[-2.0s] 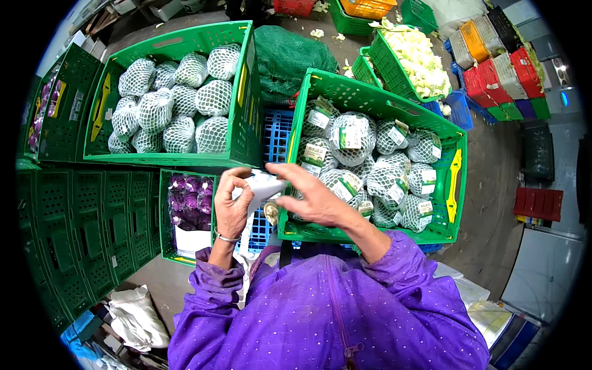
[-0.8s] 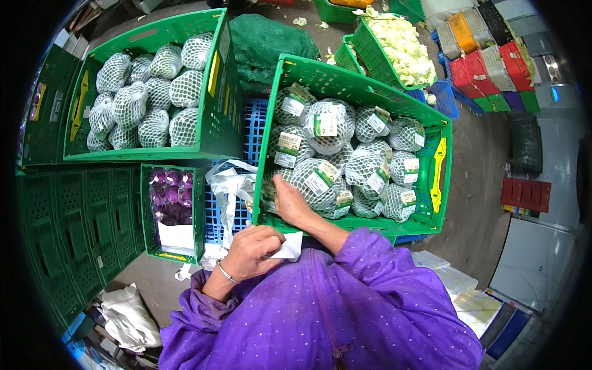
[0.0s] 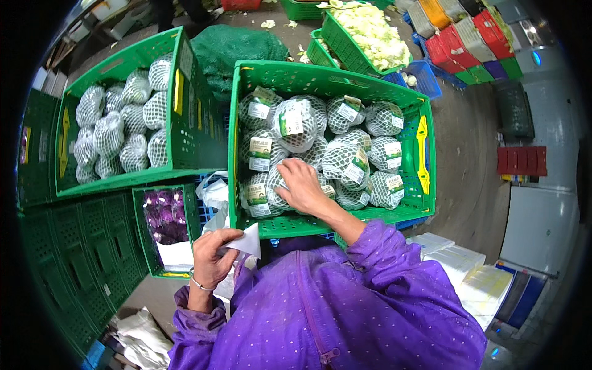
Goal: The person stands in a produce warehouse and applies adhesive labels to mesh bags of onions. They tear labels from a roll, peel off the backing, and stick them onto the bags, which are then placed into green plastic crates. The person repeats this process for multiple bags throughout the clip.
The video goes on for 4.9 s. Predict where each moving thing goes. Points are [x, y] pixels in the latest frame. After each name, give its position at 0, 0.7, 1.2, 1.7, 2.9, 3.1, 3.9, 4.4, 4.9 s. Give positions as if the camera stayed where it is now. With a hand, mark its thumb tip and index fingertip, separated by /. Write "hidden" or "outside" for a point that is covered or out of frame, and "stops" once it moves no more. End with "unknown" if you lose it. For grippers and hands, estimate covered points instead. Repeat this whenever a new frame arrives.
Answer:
long white label backing strip: [245, 240] [224, 222] [214, 216] [219, 214] [233, 196] [233, 192] [207, 193] [200, 187] [221, 194]
cabbage in white foam net: [296, 125] [295, 124] [296, 118] [389, 124] [383, 134] stops
green and white product label: hidden hidden hidden hidden [240, 195] [239, 192] [306, 109] stops
green and white product label: hidden hidden hidden hidden hidden hidden hidden [208, 198] [227, 200]
left hand: [238, 248]/[234, 239] [222, 222]/[220, 217] [207, 212]/[201, 205] [215, 208]/[210, 201] [235, 193]/[230, 187] [239, 188]/[228, 184] [191, 201]/[192, 189] [184, 180]/[177, 169] [219, 197]/[213, 199]
right hand: [279, 189]/[278, 166] [295, 131]/[310, 111] [311, 119]/[311, 111] [403, 135]/[395, 126] [251, 188]/[243, 179] [249, 190]/[242, 183] [309, 113]/[320, 91] [222, 191]/[206, 173] [241, 197]/[239, 189]

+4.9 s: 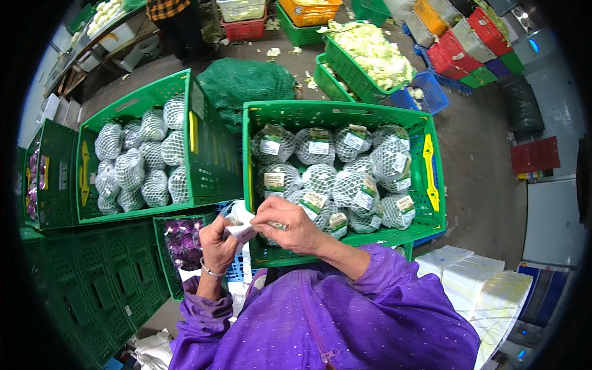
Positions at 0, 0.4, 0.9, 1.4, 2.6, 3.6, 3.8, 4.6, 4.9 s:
long white label backing strip: [240, 228] [235, 236] [242, 242] [237, 245] [209, 230] [213, 207] [211, 206] [234, 215] [245, 215]
green and white product label: [246, 233] [315, 170] [323, 178] [319, 177] hidden hidden hidden hidden hidden
left hand: [239, 229]/[233, 231] [225, 242]/[217, 249] [233, 249]/[224, 254] [227, 251]/[222, 252] [198, 236]/[196, 228] [205, 213]/[207, 212] [205, 219]/[201, 218] [207, 272]/[196, 273] [204, 262]/[196, 268]
right hand: [258, 230]/[257, 224] [320, 167]/[321, 157] [326, 178]/[328, 163] [325, 183]/[327, 160] [203, 229]/[200, 223] [194, 204]/[186, 200] [192, 200]/[184, 191] [212, 177]/[205, 164] [197, 178]/[195, 163]

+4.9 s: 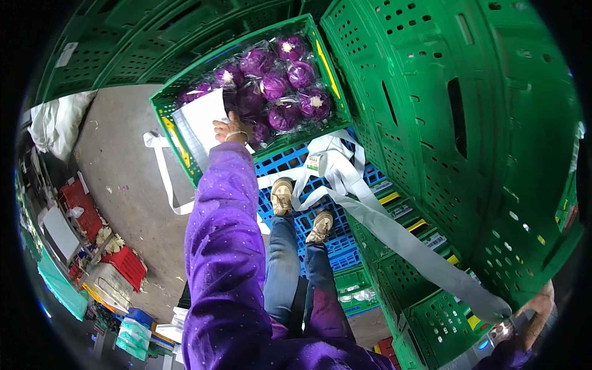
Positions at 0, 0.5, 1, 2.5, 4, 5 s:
long white label backing strip: [416, 254] [427, 265] [492, 310] stops
sheet of small stickers: [202, 125] [196, 132] [82, 335] hidden hidden hidden
left hand: [249, 127]/[230, 114] [222, 167]/[192, 156] unknown
right hand: [519, 307]/[527, 290] [507, 307]/[526, 269] unknown

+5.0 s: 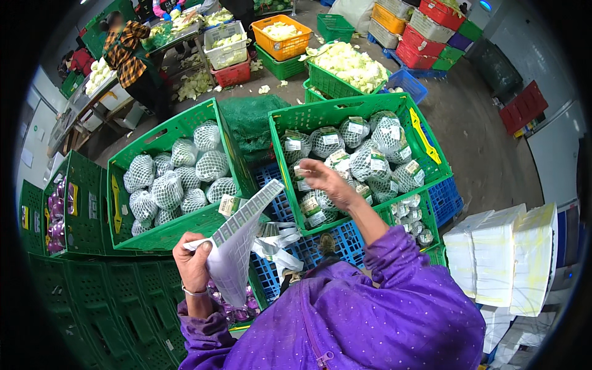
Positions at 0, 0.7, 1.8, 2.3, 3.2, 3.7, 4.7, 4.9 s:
sheet of small stickers: [236, 242] [262, 248] [298, 225] [298, 222] [259, 248] [256, 250] [240, 268] [241, 268]
left hand: [208, 243]/[203, 244] [194, 246]/[192, 252] [252, 196]/[249, 203] [245, 195]/[243, 201] [195, 241]/[193, 251] [194, 244]/[193, 254] [188, 271]/[190, 278] unknown
right hand: [307, 181]/[301, 163] [302, 188]/[305, 195] [273, 190]/[269, 187] [285, 203]/[279, 199] [304, 156]/[308, 157] [311, 174]/[313, 166] [312, 205]/[306, 197] [315, 198]/[310, 195]

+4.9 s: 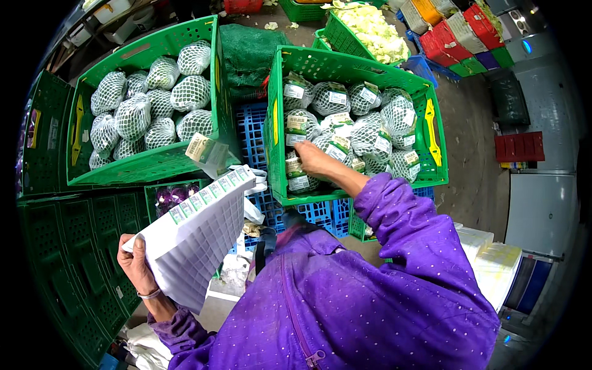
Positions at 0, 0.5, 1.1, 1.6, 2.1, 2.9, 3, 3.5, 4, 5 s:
sheet of small stickers: [202, 233] [204, 237] [286, 193] [287, 208] [286, 207] [278, 208] [277, 210] [276, 210] [274, 221] [275, 224]
right hand: [303, 158]/[297, 153] [294, 152]/[287, 144] [314, 179]/[317, 171] [291, 160]/[286, 155] [300, 186]/[293, 171] [342, 91]/[342, 93] [340, 94]/[340, 95] [346, 115]/[343, 113] [349, 125]/[346, 122] [353, 150]/[351, 144]

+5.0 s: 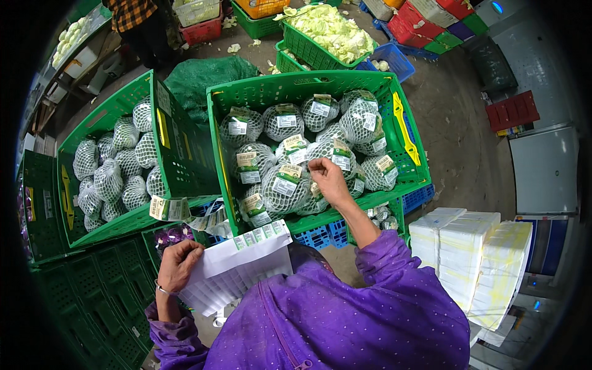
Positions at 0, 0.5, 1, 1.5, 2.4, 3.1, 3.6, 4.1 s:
sheet of small stickers: [236, 266] [236, 268] [231, 269] [240, 262] [276, 258] [306, 250] [301, 238] [281, 256]
cabbage in white foam net: [285, 187] [285, 189] [279, 190] [277, 188] [275, 186] [261, 184] [266, 188] [269, 192]
left hand: [200, 251]/[201, 253] [200, 254]/[201, 256] [192, 257]/[193, 259] [201, 249]/[201, 251] [258, 236]/[259, 232] [305, 219]/[304, 192] [296, 213]/[294, 199] [268, 238]/[269, 229]
right hand: [311, 174]/[309, 167] [302, 178]/[307, 169] [282, 196]/[300, 175] [282, 192]/[286, 163] [287, 188]/[277, 160] [266, 181]/[259, 159] [282, 178]/[274, 165] [291, 205]/[280, 178]

